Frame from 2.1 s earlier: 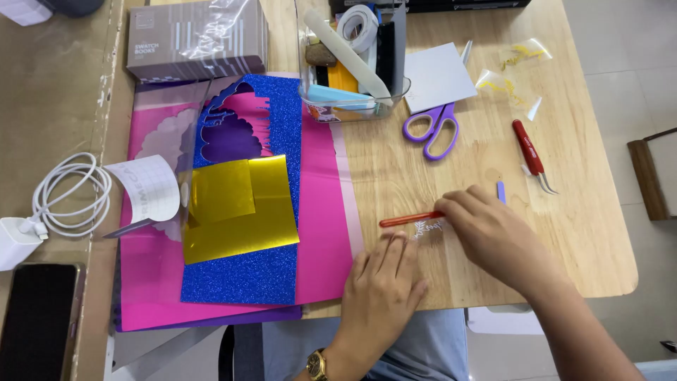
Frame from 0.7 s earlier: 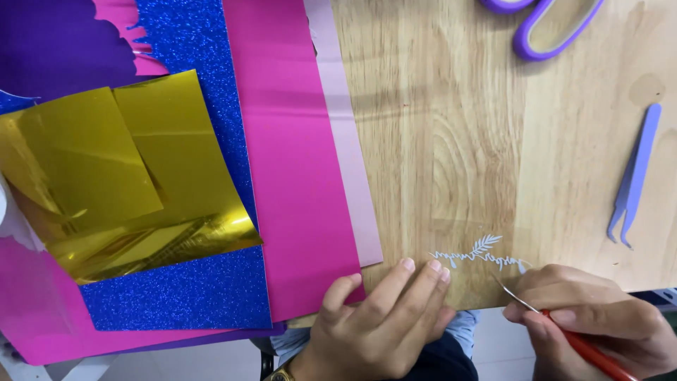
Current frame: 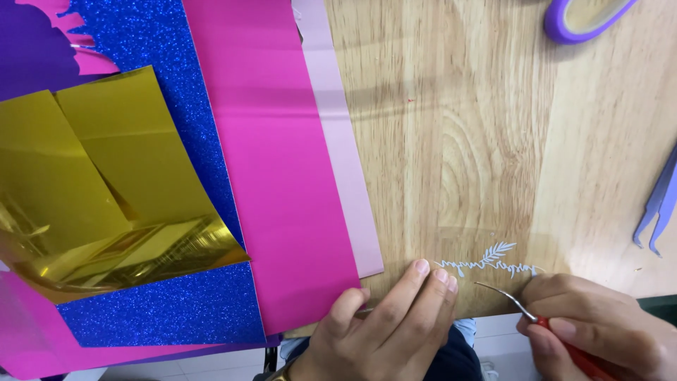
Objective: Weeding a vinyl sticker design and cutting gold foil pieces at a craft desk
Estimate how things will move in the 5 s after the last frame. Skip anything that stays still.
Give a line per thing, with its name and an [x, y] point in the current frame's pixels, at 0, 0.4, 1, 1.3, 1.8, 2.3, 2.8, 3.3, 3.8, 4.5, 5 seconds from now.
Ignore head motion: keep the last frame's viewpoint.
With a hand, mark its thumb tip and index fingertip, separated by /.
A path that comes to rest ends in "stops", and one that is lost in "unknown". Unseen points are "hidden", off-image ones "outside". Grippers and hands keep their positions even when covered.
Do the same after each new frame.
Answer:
red-handled weeding hook: [561, 341] [541, 341] [532, 343] [528, 346] [529, 347] [522, 346] [521, 348] [528, 346] [535, 344] [531, 344] [527, 346]
left hand: [452, 297]/[454, 284] [451, 296]/[455, 285] [447, 287]/[457, 284] [448, 289]/[454, 290] [448, 282]/[451, 291] [446, 293]/[454, 292] [446, 293]/[451, 292] stops
right hand: [537, 328]/[555, 317] [510, 324]/[531, 323] [500, 324]/[525, 324] [494, 318]/[533, 342] [501, 327]/[529, 336] [490, 323]/[518, 339] [488, 324]/[518, 340] [494, 320]/[531, 337] [501, 324]/[529, 327] [494, 318]/[529, 331] [492, 321]/[526, 337]

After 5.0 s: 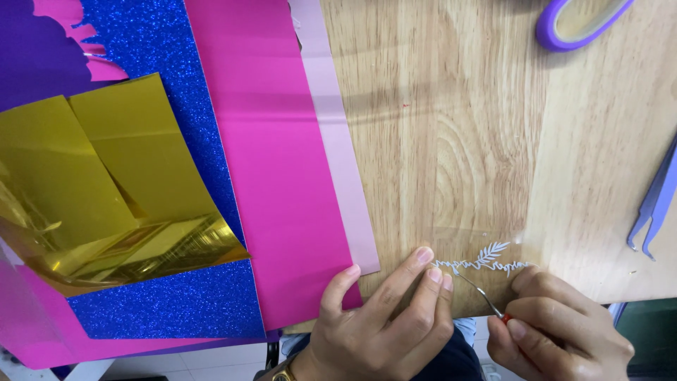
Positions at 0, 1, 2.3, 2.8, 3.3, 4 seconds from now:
red-handled weeding hook: [523, 343] [524, 347] [639, 371] [567, 345] [533, 337] [529, 337]
clear plate with white vinyl lettering: [484, 262] [484, 262] [437, 256] stops
left hand: [439, 285]/[448, 290] [444, 284]/[448, 291] [481, 346]/[490, 301] [459, 312]/[474, 283] [464, 303]/[473, 278] [465, 296]/[474, 275]
right hand: [489, 318]/[522, 334] [478, 333]/[501, 342] [599, 298]/[574, 289] [500, 292]/[532, 297] [488, 305]/[516, 308] [484, 299]/[508, 304]

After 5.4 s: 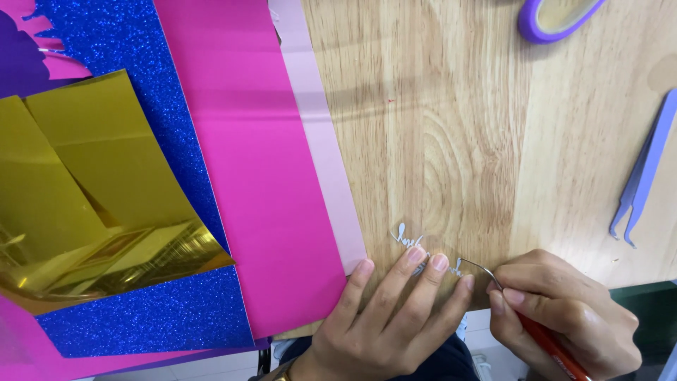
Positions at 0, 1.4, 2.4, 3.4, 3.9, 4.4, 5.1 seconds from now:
red-handled weeding hook: [532, 328] [550, 332] outside outside outside outside [646, 364]
clear plate with white vinyl lettering: [426, 257] [426, 257] [426, 257] [426, 257] [426, 257] [433, 263] [487, 275]
left hand: [458, 301]/[470, 276] [457, 301]/[471, 278] outside outside/[654, 311] outside/[609, 340] [437, 336]/[419, 295] [496, 295]/[500, 296]
right hand: [486, 289]/[508, 302] [507, 305]/[519, 302] outside outside outside outside [632, 323]/[651, 349]

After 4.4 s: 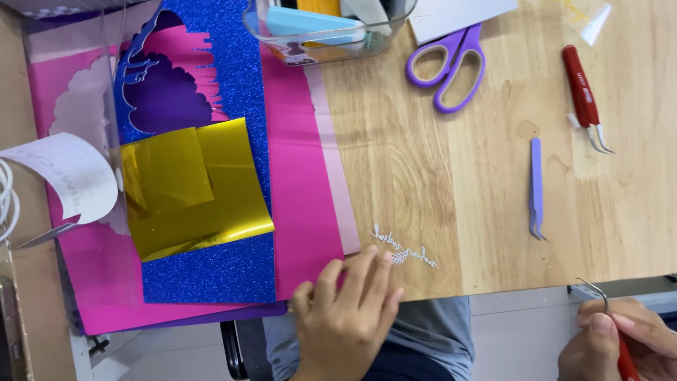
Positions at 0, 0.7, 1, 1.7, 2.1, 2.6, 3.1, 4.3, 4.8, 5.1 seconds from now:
red-handled weeding hook: [620, 347] [560, 322] [534, 311] [522, 313] [524, 314] [543, 348] outside outside [528, 298] [532, 303]
clear plate with white vinyl lettering: [404, 252] [432, 245] [433, 259] [433, 261] [437, 263] [433, 338] outside outside [441, 248] [439, 241]
left hand: [399, 285]/[386, 255] [427, 241]/[431, 244] [444, 291]/[443, 286] [445, 293]/[450, 289] [460, 277]/[463, 259] [448, 357]/[463, 338] outside unknown
right hand: [610, 314]/[616, 322] [547, 293]/[563, 312] [516, 297]/[528, 291] [502, 303]/[510, 289] [503, 306]/[512, 292] [526, 361]/[530, 358] outside outside [493, 252]/[511, 273] [543, 296]/[506, 261]

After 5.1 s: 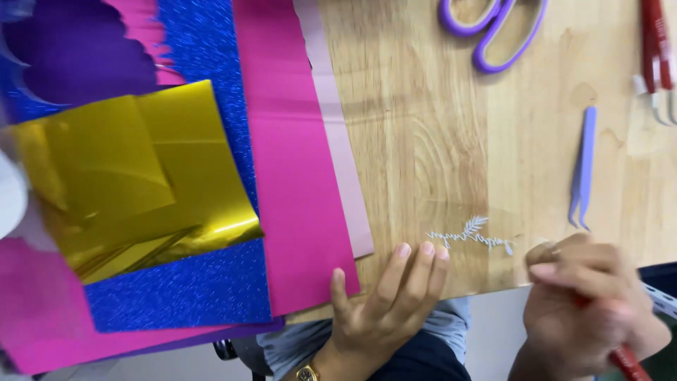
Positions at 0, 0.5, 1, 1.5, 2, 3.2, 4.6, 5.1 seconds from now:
red-handled weeding hook: [594, 317] [506, 283] [506, 289] [508, 295] [502, 288] stops
left hand: [438, 265]/[443, 250] [449, 258]/[445, 238] [449, 261]/[448, 240] [450, 261]/[446, 240] [449, 261]/[445, 240] [456, 263]/[453, 240] stops
right hand: [618, 316]/[552, 261] [491, 275]/[496, 256] [490, 282]/[493, 260] [488, 284]/[500, 272] [487, 281]/[483, 262] [475, 269]/[489, 261] [471, 268]/[490, 263] [471, 273]/[482, 269]

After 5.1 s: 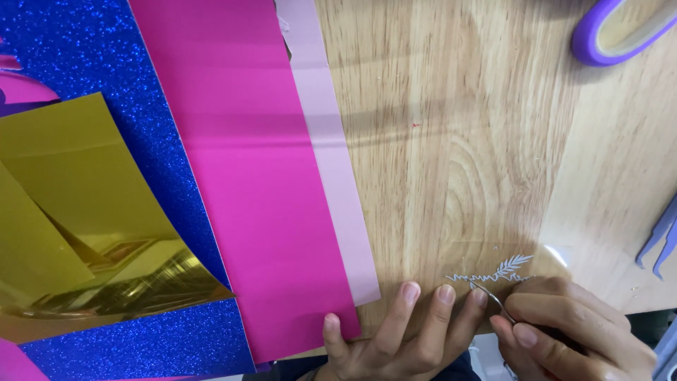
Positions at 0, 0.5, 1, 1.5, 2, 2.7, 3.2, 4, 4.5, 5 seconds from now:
red-handled weeding hook: [533, 352] [537, 352] [535, 351] [538, 350] [540, 359] [526, 354] [511, 354] [518, 367] outside outside
clear plate with white vinyl lettering: [502, 275] [502, 275] [502, 275] [502, 275] [502, 275] [502, 275] [502, 275] [502, 275] [502, 275] [483, 287]
left hand: [479, 305]/[481, 290] [477, 304]/[479, 290] [482, 306]/[480, 290] [476, 306]/[481, 290] [475, 308]/[482, 291] [462, 318]/[459, 309] [456, 317]/[454, 315] [461, 320]/[452, 317] [452, 307]/[454, 314] [456, 337]/[456, 297]
right hand: [497, 319]/[515, 327] [499, 322]/[525, 330] [499, 321]/[519, 326] [503, 325]/[525, 327] [526, 333]/[541, 331] [479, 296]/[512, 334] [475, 292]/[508, 338] [470, 303]/[510, 352] [602, 345]/outside [610, 343]/outside

